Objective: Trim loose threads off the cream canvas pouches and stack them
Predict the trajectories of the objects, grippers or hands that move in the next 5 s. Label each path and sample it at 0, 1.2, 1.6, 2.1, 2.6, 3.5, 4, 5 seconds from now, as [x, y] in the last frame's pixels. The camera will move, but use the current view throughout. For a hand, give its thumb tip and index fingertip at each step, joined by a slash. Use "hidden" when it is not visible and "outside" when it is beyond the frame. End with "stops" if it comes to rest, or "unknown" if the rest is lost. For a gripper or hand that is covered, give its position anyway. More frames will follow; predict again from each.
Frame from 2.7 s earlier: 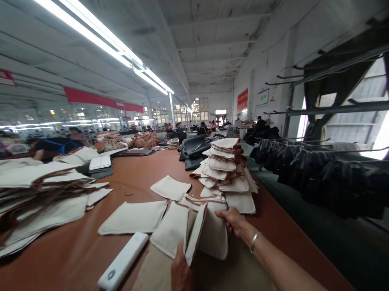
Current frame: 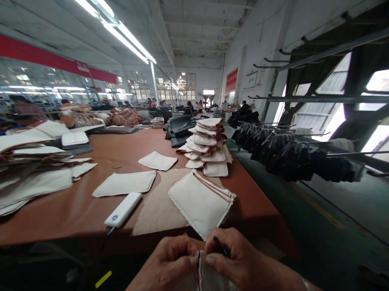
cream canvas pouch with brown trim: [205, 275] [215, 266] [207, 268] [215, 278] [224, 273] [220, 272] [233, 276] [211, 276]
black thread snips: [221, 247] [217, 225] [225, 243] [226, 235] [227, 228] [234, 230] [223, 232] [219, 232]
left hand: [208, 259]/[200, 271] [208, 246]/[203, 258] [206, 243]/[205, 259] [223, 247]/[224, 276] [217, 252]/[202, 269] [221, 251]/[207, 267] unknown
right hand: [208, 262]/[213, 264] [212, 248]/[211, 248] [213, 249]/[212, 257] [222, 267]/[215, 268] [220, 242]/[229, 258] [219, 253]/[227, 261] [215, 257]/[208, 241] [209, 272]/[214, 260]

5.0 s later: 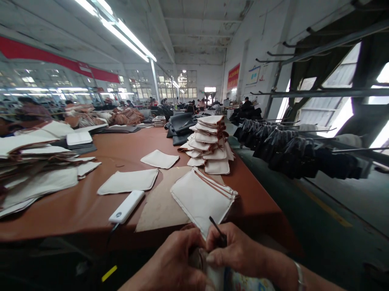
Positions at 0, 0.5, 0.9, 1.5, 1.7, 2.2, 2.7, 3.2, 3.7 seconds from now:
cream canvas pouch with brown trim: [210, 273] [209, 267] [212, 270] [214, 274] [213, 275] [214, 275] [218, 279] [217, 278] [212, 279]
black thread snips: [218, 230] [222, 231] [216, 233] [216, 238] [211, 239] [219, 236] [222, 231] [221, 234] hidden
left hand: outside/[206, 264] [210, 259]/[207, 261] [210, 254]/[209, 259] [212, 256]/[209, 263] [211, 261]/[208, 265] [205, 265]/[205, 267] [210, 262]/[207, 265] [204, 254]/[203, 262] [212, 237]/[215, 268]
right hand: [207, 269]/[213, 258] [212, 250]/[217, 254] [209, 256]/[214, 255] [213, 254]/[216, 255] [213, 249]/[215, 254] [216, 257]/[215, 257] [220, 255]/[216, 259] [219, 254]/[217, 256] [221, 260]/[216, 264]

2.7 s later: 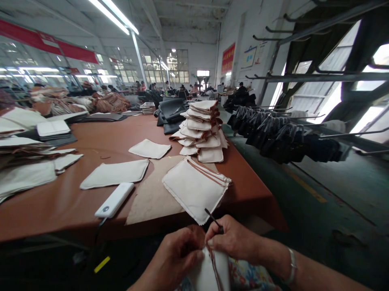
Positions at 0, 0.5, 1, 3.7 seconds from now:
cream canvas pouch with brown trim: [210, 271] [209, 269] [203, 274] [188, 78]
left hand: [202, 254]/[198, 258] [196, 245]/[194, 254] [203, 232]/[207, 261] unknown
right hand: [212, 247]/[208, 250] [212, 244]/[210, 248] [213, 252]/[208, 257] [213, 97]/[211, 103]

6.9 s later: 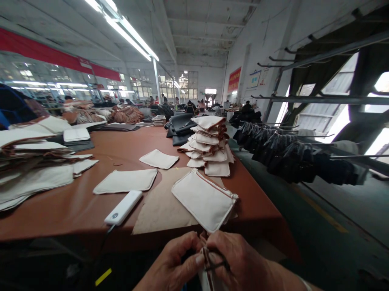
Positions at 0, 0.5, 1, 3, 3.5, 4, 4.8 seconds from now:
cream canvas pouch with brown trim: [210, 272] [214, 272] [220, 278] [206, 262] [200, 269] [195, 274] [211, 274]
black thread snips: [218, 264] [222, 221] [218, 233] hidden hidden [236, 247] [227, 234]
left hand: [206, 254]/[201, 265] [204, 253]/[202, 270] [204, 250]/[203, 267] [205, 281]/outside unknown
right hand: [212, 259]/[211, 263] [210, 239]/[213, 250] [211, 257]/[213, 256] unknown

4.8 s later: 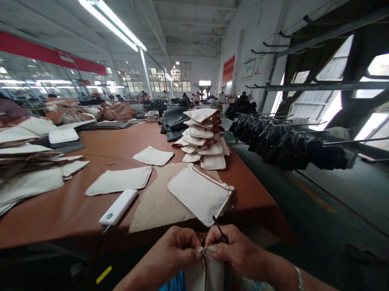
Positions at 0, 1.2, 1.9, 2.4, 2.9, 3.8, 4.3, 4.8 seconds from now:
cream canvas pouch with brown trim: [204, 271] [212, 275] [211, 290] [219, 285] [221, 283] [222, 286] [214, 278] [218, 261]
black thread snips: [220, 230] [219, 235] [223, 237] [225, 239] [233, 232] [233, 233] [240, 225] [243, 212]
left hand: [207, 260]/[202, 261] [207, 252]/[202, 261] [219, 259]/[204, 275] [213, 260]/[206, 275] [214, 282]/[206, 268] [217, 261]/[212, 271] [214, 268]/[206, 270] [192, 257]/[186, 250]
right hand: [210, 255]/[210, 255] [214, 250]/[212, 252] [222, 280]/[212, 271] [218, 257]/[226, 264] [222, 260]/[226, 263] [226, 263]/[223, 263] [230, 238]/[224, 249] [234, 237]/[238, 240]

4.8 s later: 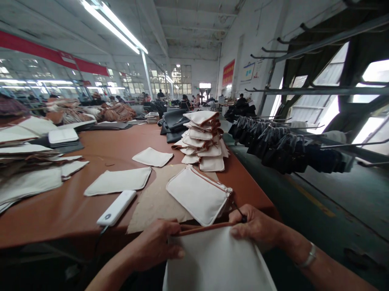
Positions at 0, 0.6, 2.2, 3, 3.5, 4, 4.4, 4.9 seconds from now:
cream canvas pouch with brown trim: [216, 260] [226, 260] [204, 113] stops
cream canvas pouch with brown trim: [198, 194] [198, 194] [186, 179] [194, 202] [202, 226] [195, 249] [201, 258] [208, 259]
black thread snips: [240, 213] [257, 220] [228, 177] [220, 175] [219, 205] [222, 230] [214, 222] [213, 228]
left hand: [190, 256]/[184, 249] [196, 261]/[189, 215] [182, 182]/[186, 179] unknown
right hand: [231, 236]/[235, 240] [248, 235]/[254, 238] [217, 179]/[216, 180] [212, 176]/[213, 169] [195, 210]/[192, 215] [201, 237]/[202, 245] [202, 246]/[209, 240] [209, 235]/[210, 243]

